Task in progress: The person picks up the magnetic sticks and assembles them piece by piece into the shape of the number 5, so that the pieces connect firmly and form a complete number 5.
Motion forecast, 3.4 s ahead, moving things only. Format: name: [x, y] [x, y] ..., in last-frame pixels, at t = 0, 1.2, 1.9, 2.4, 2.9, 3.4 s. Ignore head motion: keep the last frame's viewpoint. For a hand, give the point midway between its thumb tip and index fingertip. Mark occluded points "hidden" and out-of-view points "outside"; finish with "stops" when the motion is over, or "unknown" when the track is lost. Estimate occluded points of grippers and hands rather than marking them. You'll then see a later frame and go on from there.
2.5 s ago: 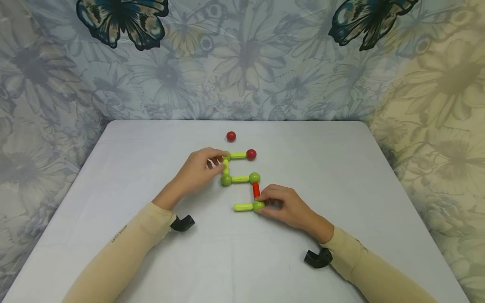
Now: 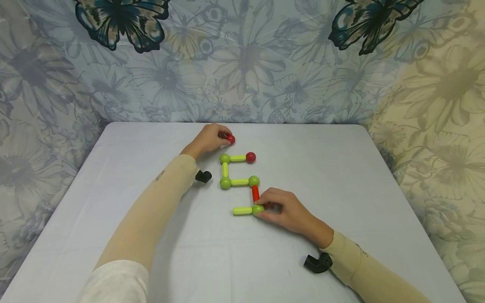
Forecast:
red magnetic ball: [230, 140] [222, 154] [218, 185] [220, 199] [221, 208] [225, 210]
left hand: [237, 138] [229, 155] [225, 188] [229, 200] [231, 211] [234, 214]

